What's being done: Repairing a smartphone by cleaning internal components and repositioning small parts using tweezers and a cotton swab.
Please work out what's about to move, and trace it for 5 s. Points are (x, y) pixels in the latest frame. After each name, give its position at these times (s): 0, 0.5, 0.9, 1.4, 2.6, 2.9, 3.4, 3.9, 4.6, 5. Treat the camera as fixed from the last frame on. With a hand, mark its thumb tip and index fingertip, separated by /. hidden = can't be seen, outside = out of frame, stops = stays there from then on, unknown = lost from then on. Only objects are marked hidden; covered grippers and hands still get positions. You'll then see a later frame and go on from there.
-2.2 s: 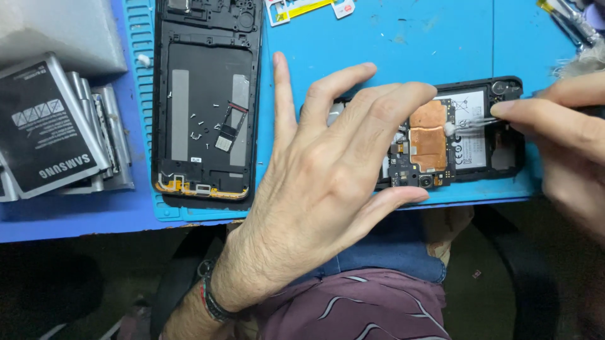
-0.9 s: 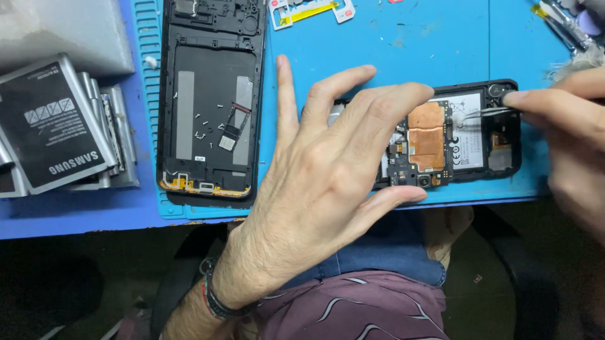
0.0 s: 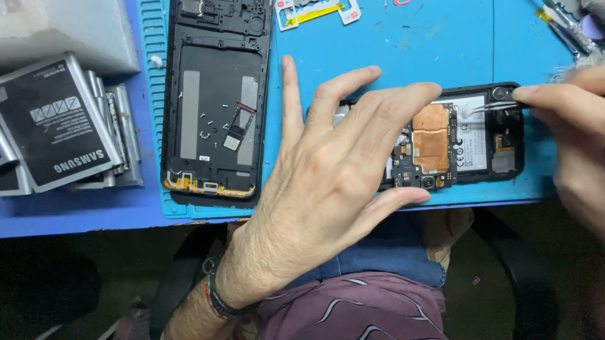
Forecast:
black-handled metal tweezers: (546, 102) (532, 100) (527, 92) (523, 87) (505, 111) (507, 106) (515, 106) (503, 107) (502, 109) (511, 102)
small white cotton wad: (465, 111) (450, 111) (447, 106) (443, 101) (424, 126) (430, 119) (437, 118) (423, 119) (420, 120) (429, 110)
left hand: (426, 205)/(429, 88) (425, 208)/(429, 90) (426, 208)/(428, 88) (424, 208)/(427, 87) (425, 206)/(406, 70) (423, 205)/(408, 74) (424, 206)/(411, 76) stops
right hand: (551, 132)/(523, 89) (538, 110)/(505, 92) (526, 94)/(502, 82) (525, 89)/(501, 81) (523, 120)/(475, 99) (520, 110)/(476, 95) (522, 121)/(480, 99) (524, 120)/(476, 99) (523, 121)/(469, 98) (516, 119)/(471, 93)

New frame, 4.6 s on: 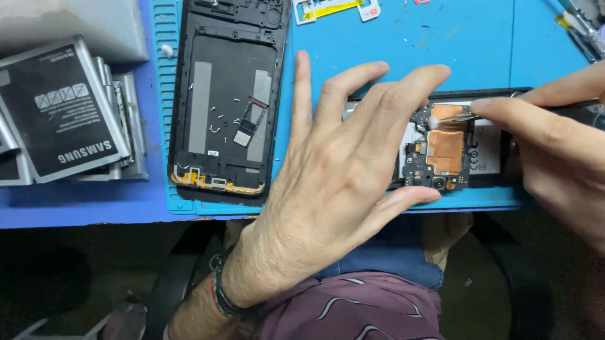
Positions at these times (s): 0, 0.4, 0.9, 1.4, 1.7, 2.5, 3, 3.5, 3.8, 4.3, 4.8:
black-handled metal tweezers: (517, 113) (528, 106) (523, 119) (537, 121) (546, 108) (521, 145) (519, 134) (516, 151) (530, 148) (535, 142) (540, 152)
small white cotton wad: (433, 122) (443, 112) (437, 130) (453, 130) (462, 113) (437, 156) (436, 140) (433, 164) (448, 160) (450, 151) (459, 165)
right hand: (538, 126)/(485, 101) (531, 124)/(488, 96) (536, 117)/(490, 103) (541, 154)/(503, 103) (547, 135)/(511, 98) (547, 158)/(490, 127) (529, 159)/(484, 113) (535, 174)/(481, 134) (536, 187)/(489, 138) (547, 177)/(499, 134) (546, 195)/(500, 146)

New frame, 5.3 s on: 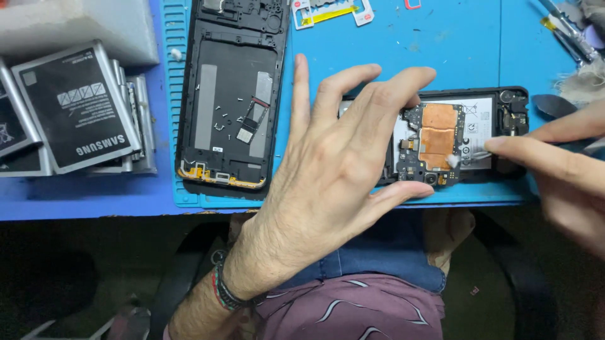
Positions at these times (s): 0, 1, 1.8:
black-handled metal tweezers: (531, 150) (537, 158) (563, 135)
small white cotton wad: (452, 161) (458, 169) (492, 141)
right hand: (540, 175)/(497, 135) (540, 194)/(503, 143) (564, 174)/(531, 129)

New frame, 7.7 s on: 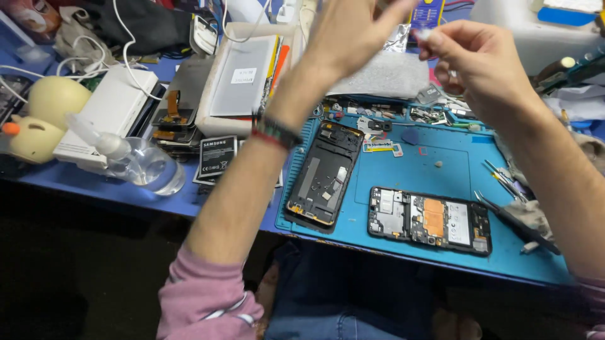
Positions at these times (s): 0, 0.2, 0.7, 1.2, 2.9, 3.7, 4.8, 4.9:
black-handled metal tweezers: (515, 223) (515, 223) (515, 223) (515, 223) (510, 234) (461, 243) (454, 237) (453, 237)
left hand: (432, 18)/(437, 20) (444, 117)/(465, 86) (441, 251)/(462, 246) (393, 229)/(389, 229) (392, 228)/(402, 224) (383, 213)/(400, 211) (397, 216)/(395, 197) (388, 217)/(397, 199)
right hand: (427, 40)/(423, 46) (448, 107)/(433, 104) (441, 261)/(439, 268) (538, 238)/(537, 207) (518, 237)/(502, 215) (448, 236)/(445, 224) (449, 234)/(431, 221) (451, 234)/(430, 221)

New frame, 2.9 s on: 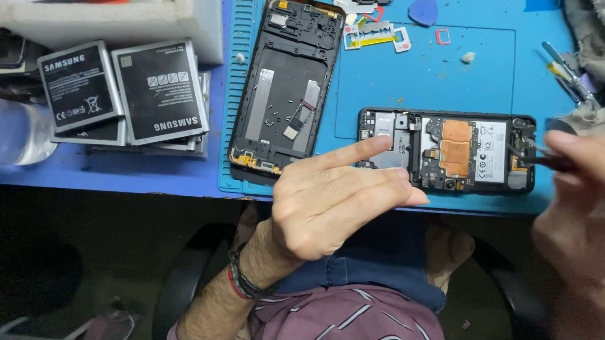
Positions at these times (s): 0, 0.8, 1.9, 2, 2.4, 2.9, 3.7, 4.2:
black-handled metal tweezers: (560, 162) (489, 184) (484, 181) (482, 182) (482, 184) (550, 175) (530, 189) (527, 189)
small white cotton wad: hidden hidden hidden hidden hidden (483, 172) (460, 189) (460, 189)
left hand: (399, 201)/(415, 188) (383, 177)/(412, 165) (404, 171)/(405, 143) (392, 181)/(407, 146) (392, 183)/(416, 153) (459, 194)/(449, 134) (454, 192)/(465, 90) (449, 198)/(449, 87)
right hand: (576, 168)/(558, 137) (471, 175)/(471, 162) (479, 179)/(453, 163) (481, 179)/(450, 163) (483, 176)/(448, 166) (555, 167)/(533, 167) (532, 218)/(515, 170) (530, 216)/(509, 173)

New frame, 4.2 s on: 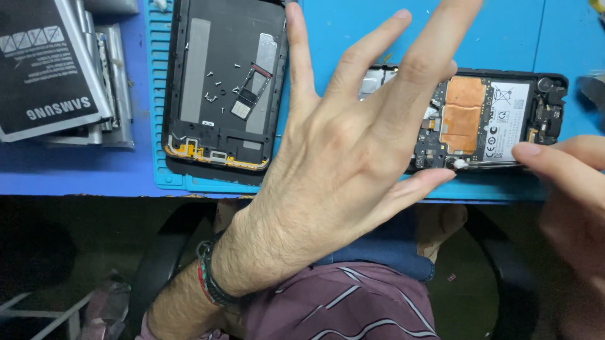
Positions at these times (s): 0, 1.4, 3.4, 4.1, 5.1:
black-handled metal tweezers: (542, 163) (535, 164) (549, 161) (530, 160) (581, 139)
small white cotton wad: (459, 163) (454, 165) (469, 162) (448, 160) (510, 134)
left hand: (446, 179)/(457, 28) (447, 181)/(456, 29) (436, 187)/(446, 38) (436, 188)/(447, 35) (439, 185)/(458, 17)
right hand: (541, 196)/(522, 145) (536, 205)/(520, 145) (543, 197)/(533, 140) (531, 199)/(509, 145) (596, 150)/(572, 120)

